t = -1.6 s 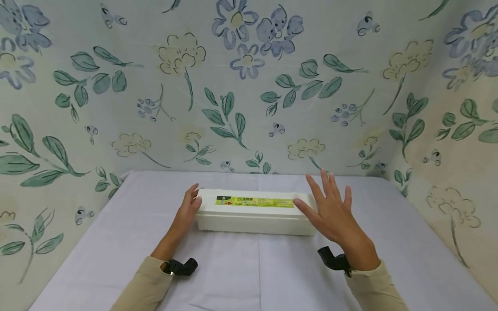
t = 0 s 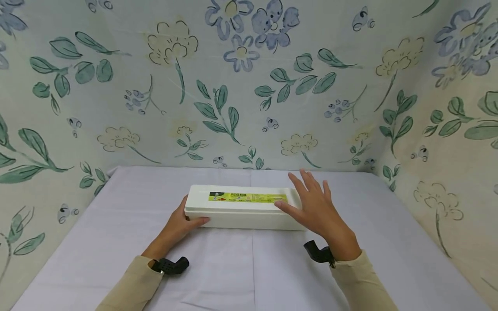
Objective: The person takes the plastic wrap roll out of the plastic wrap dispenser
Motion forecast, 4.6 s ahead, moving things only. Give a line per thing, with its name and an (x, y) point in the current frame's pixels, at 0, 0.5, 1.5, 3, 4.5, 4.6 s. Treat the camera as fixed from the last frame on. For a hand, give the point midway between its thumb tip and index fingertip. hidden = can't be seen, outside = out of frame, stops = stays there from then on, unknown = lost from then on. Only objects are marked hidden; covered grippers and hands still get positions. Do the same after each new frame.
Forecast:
right hand: (287, 190) (267, 195) (257, 200) (263, 203) stops

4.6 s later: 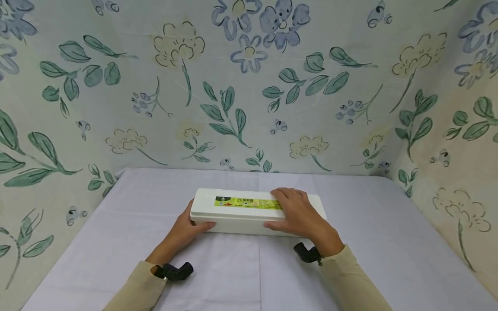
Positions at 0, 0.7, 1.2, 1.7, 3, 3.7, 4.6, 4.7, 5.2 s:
white dispenser lid with green label: (257, 203) (260, 200) (265, 197) (272, 196) (293, 189) (301, 187) (311, 186) (313, 186) (323, 187)
right hand: (271, 209) (274, 206) (279, 204) (286, 204) (305, 196) (312, 194) (322, 193) (325, 193) (334, 194)

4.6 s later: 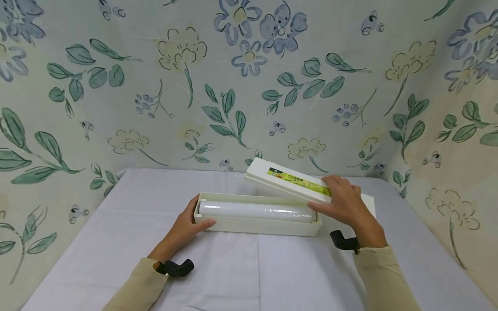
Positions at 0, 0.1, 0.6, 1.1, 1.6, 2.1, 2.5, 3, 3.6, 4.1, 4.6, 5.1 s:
white dispenser lid with green label: (308, 186) (311, 185) (320, 186) (330, 187) (338, 190) (349, 189) (357, 189) (366, 191) (371, 193) (373, 195) (376, 197) (376, 199)
right hand: (319, 192) (322, 192) (330, 193) (341, 195) (347, 195) (357, 195) (366, 196) (375, 197) (381, 202) (383, 203) (387, 205) (386, 207)

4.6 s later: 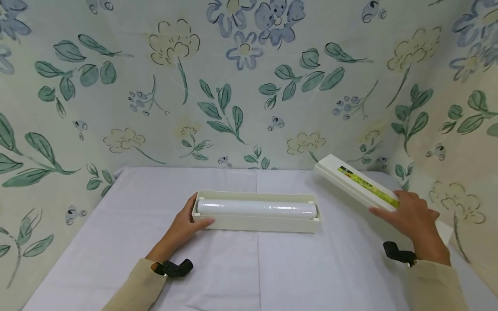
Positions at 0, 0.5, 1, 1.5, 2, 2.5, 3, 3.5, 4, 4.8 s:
white dispenser lid with green label: (377, 193) (378, 195) (379, 196) (379, 199) (379, 202) (380, 205) stops
right hand: (389, 200) (389, 203) (389, 206) (390, 210) (391, 212) (391, 214) (390, 216) stops

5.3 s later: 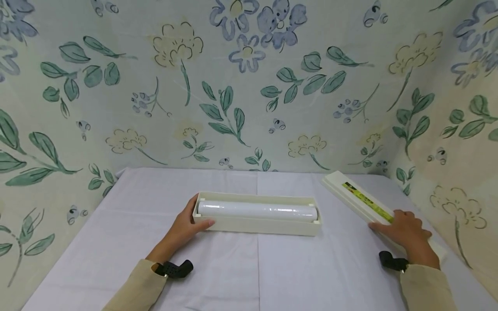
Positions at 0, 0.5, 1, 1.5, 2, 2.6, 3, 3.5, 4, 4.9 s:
right hand: (390, 222) (390, 220) (389, 217) (390, 214) (386, 209) (381, 204) (373, 200) (368, 197) (362, 195) (349, 197)

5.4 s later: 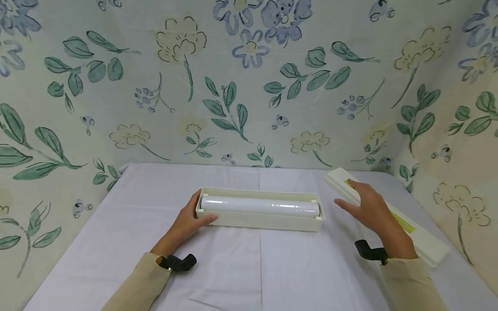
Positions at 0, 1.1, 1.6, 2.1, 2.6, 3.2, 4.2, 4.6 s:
right hand: (347, 192) (323, 191) (318, 191) (312, 192) (308, 194) (301, 197) (291, 203) (291, 206)

